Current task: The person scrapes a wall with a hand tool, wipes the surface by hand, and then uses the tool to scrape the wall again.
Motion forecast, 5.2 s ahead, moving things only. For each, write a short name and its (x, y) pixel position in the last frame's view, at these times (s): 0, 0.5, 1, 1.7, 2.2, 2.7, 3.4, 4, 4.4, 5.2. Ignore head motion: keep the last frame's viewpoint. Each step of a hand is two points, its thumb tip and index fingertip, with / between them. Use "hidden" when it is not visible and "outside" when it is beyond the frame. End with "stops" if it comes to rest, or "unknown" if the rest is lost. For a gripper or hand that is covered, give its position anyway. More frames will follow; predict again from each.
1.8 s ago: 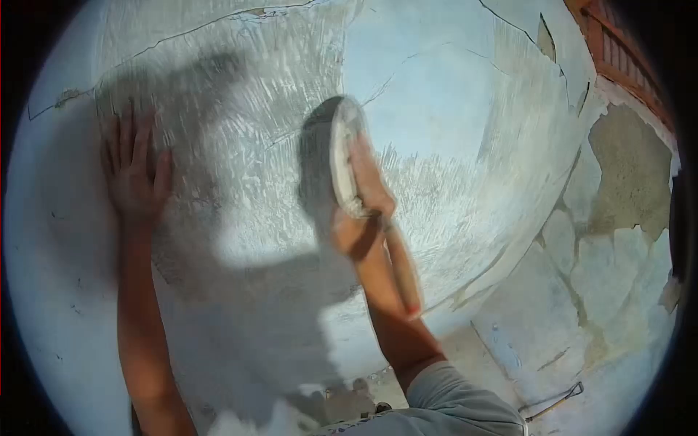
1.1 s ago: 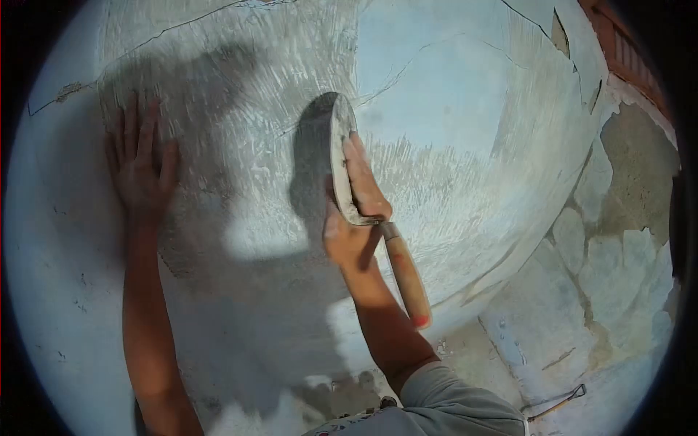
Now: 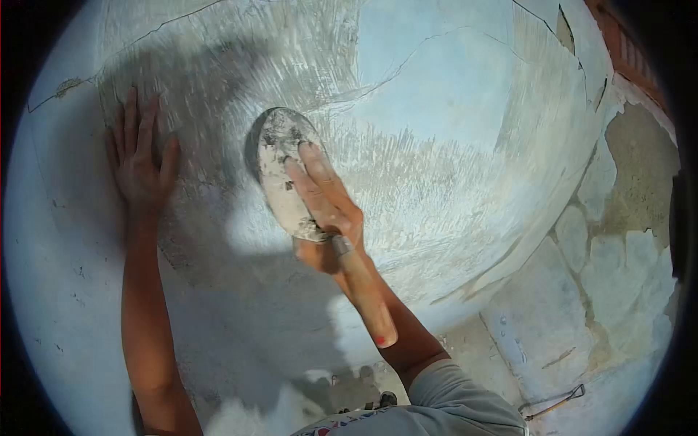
oval steel trowel with wooden handle: (316, 221) (373, 199) (350, 225) (352, 227) (355, 202) (350, 211) (354, 208) (366, 235) (369, 235) (365, 228)
right hand: (300, 200)/(299, 161) (335, 183)/(347, 145) (299, 238)/(332, 170) (364, 205)/(343, 185) (371, 174)/(349, 157) (359, 185)/(342, 169) (359, 183)/(340, 171) (374, 214)/(356, 196) (378, 219)/(361, 202) (374, 207)/(357, 196)

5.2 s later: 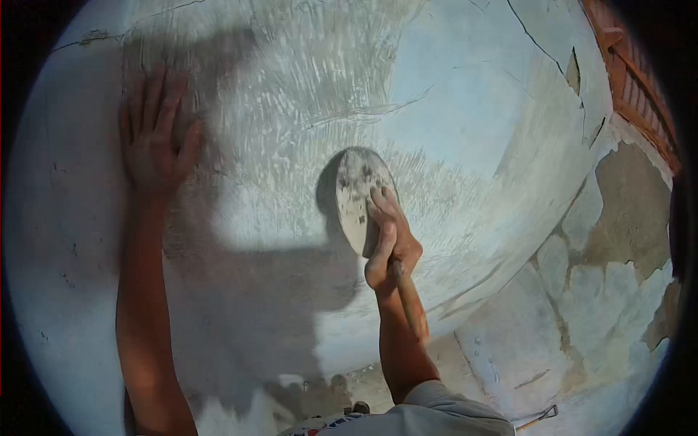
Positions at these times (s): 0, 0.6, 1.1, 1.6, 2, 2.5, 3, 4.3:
oval steel trowel with wooden handle: (378, 238) (378, 227) (380, 246) (388, 227) (393, 216) (402, 210) (398, 244) (400, 219)
right hand: (391, 219)/(372, 206) (390, 207)/(373, 192) (392, 229)/(375, 212) (401, 209)/(384, 191) (406, 190)/(384, 178) (414, 182)/(399, 164) (410, 220)/(392, 206) (414, 194)/(397, 180)

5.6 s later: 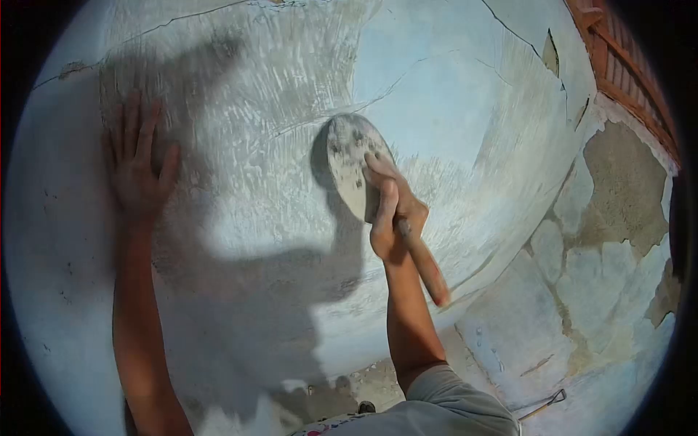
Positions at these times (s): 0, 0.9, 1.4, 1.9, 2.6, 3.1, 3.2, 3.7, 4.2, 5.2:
oval steel trowel with wooden handle: (381, 205) (387, 239) (391, 208) (388, 200) (385, 202) (393, 351) (403, 369) (422, 367) (424, 346) (426, 233)
right hand: (391, 176)/(372, 168) (397, 212)/(379, 200) (403, 182)/(380, 174) (398, 170)/(380, 159) (390, 178)/(371, 172) (394, 341)/(376, 340) (402, 356)/(382, 359) (425, 358)/(403, 360) unknown

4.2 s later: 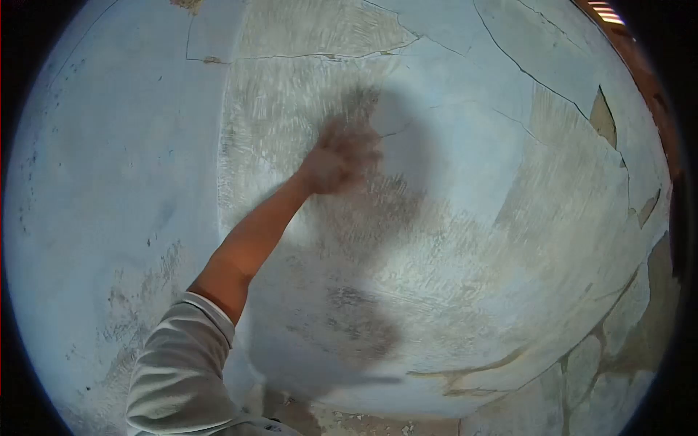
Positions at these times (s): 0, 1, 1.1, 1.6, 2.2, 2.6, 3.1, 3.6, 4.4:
oval steel trowel with wooden handle: (374, 374) (380, 231) (365, 221) (352, 223) (365, 211) (361, 207) (371, 189) (357, 218) (353, 226)

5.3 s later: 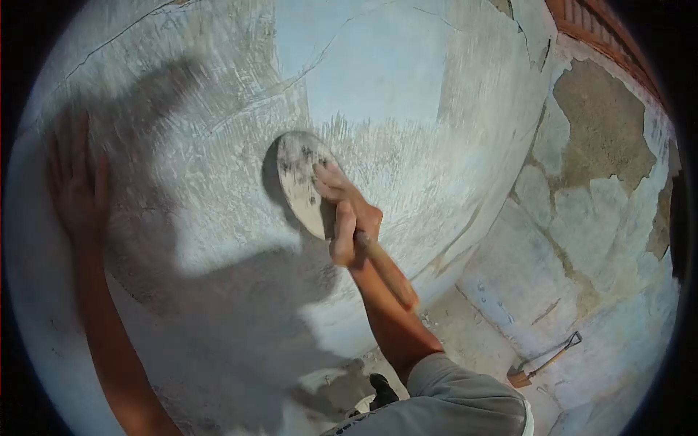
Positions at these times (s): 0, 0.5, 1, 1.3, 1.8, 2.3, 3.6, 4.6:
oval steel trowel with wooden handle: (339, 218) (345, 166) (346, 157) (350, 189) (352, 154) (353, 147) (351, 139) (343, 220)
right hand: (343, 189)/(321, 176) (347, 148)/(323, 135) (350, 136)/(325, 121) (356, 166)/(329, 151) (356, 133)/(330, 124) (358, 126)/(330, 114) (356, 116)/(328, 115) (354, 200)/(331, 186)

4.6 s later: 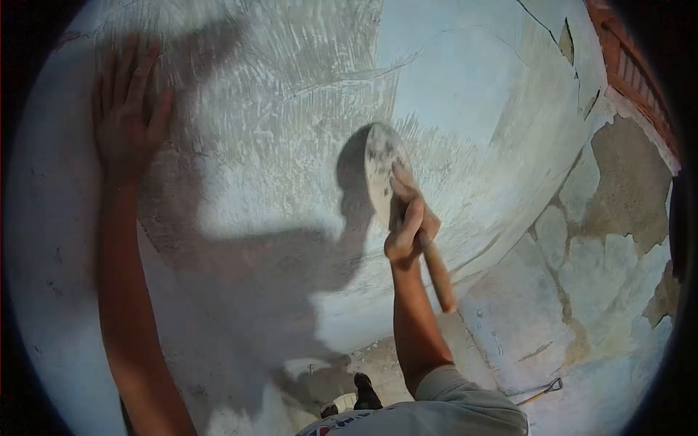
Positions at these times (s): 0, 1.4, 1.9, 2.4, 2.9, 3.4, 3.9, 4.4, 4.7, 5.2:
oval steel trowel with wooden handle: (402, 215) (453, 137) (441, 148) (423, 190) (405, 227) (411, 225) (417, 208) (427, 191) (439, 151) (433, 152)
right hand: (419, 198)/(396, 180) (464, 115)/(433, 111) (454, 134)/(426, 124) (437, 172)/(410, 160) (426, 206)/(401, 192) (429, 207)/(404, 194) (434, 188)/(411, 176) (442, 171)/(416, 162) (451, 135)/(427, 125) (443, 134)/(424, 128)

